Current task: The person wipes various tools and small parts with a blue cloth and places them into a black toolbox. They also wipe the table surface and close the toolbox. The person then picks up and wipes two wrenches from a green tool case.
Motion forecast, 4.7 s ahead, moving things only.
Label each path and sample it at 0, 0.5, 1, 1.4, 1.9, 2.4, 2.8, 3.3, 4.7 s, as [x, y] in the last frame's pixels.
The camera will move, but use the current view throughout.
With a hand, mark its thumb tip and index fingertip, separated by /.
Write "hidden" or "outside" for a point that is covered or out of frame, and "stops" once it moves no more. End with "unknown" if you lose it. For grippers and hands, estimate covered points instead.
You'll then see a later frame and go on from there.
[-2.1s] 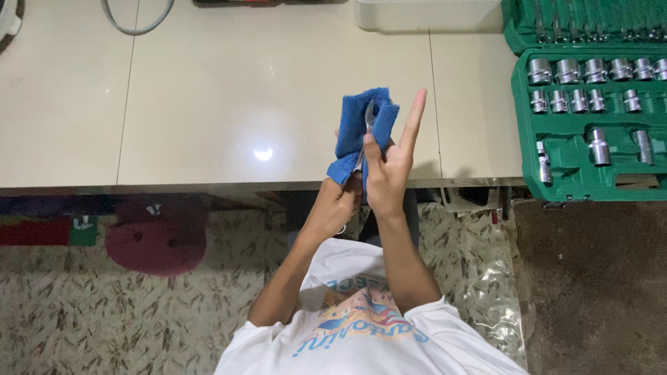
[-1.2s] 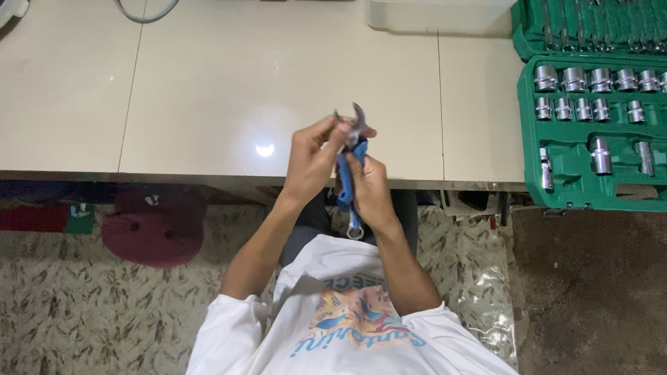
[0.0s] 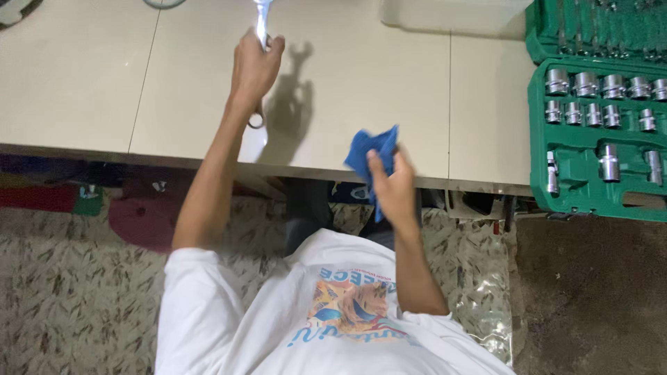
blue cloth: [372, 156] [383, 137] [382, 136] [381, 135] [380, 136] [379, 135] [380, 138] [395, 141] [455, 111]
large silver combination wrench: [260, 54] [232, 80] [207, 76] [207, 73] [216, 75] [221, 80] [220, 83] [214, 71] [214, 71]
left hand: [277, 41]/[268, 53] [238, 65]/[231, 63] [218, 64]/[211, 68] [218, 63]/[212, 65] [228, 74]/[217, 66] [229, 76]/[222, 72] [224, 74]/[216, 66] [277, 76]/[264, 46] [445, 142]/[461, 115]
right hand: [371, 151]/[370, 148] [379, 133]/[387, 121] [377, 136]/[386, 120] [380, 139]/[387, 121] [379, 140]/[387, 123] [376, 137]/[387, 124] [378, 139]/[388, 126] [410, 130]/[402, 131] [579, 28]/[586, 29]

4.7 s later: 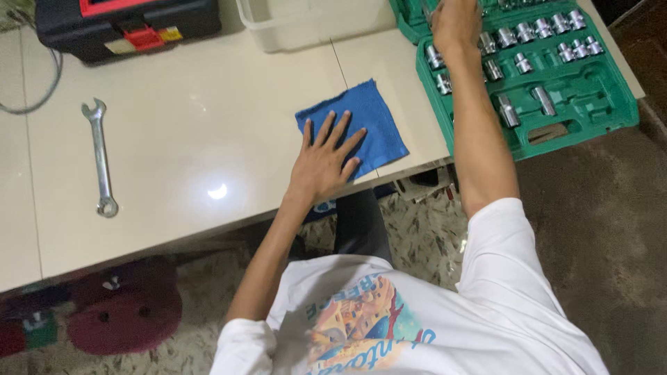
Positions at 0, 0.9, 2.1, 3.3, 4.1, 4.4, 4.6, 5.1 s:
blue cloth: [354, 129] [351, 134] [348, 144] [374, 119] [302, 277] [310, 270] [301, 281] [280, 288]
silver combination wrench: hidden hidden [259, 128] [309, 218] [278, 246] [286, 241] [266, 241] [209, 236]
left hand: [357, 161]/[362, 130] [354, 163]/[358, 132] [268, 173]/[284, 185] [298, 253]/[306, 268] [268, 239]/[278, 223] [270, 228]/[284, 216] [230, 222]/[250, 215] [175, 232]/[210, 228]
right hand: [436, 14]/[442, 13] [433, 20]/[442, 12] [323, 161]/[330, 135] [410, 119]/[384, 110] [283, 221]/[278, 244] [289, 233]/[299, 257] [283, 251]/[288, 269] [265, 264]/[269, 267]

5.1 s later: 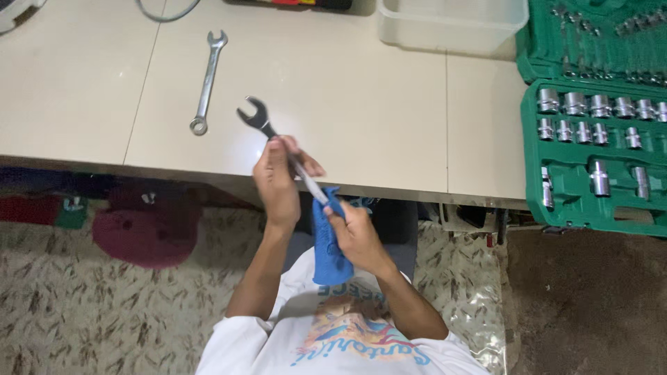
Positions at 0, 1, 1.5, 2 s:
blue cloth: [329, 240] [394, 141] stops
silver combination wrench: [295, 165] [239, 86] [237, 82] [237, 76]
left hand: [278, 146]/[304, 156] [239, 88]/[236, 87] [241, 86]/[234, 83] [240, 82]/[232, 74]
right hand: [329, 211]/[328, 216] [402, 123]/[409, 121] [401, 123]/[405, 122] [399, 125]/[402, 125]

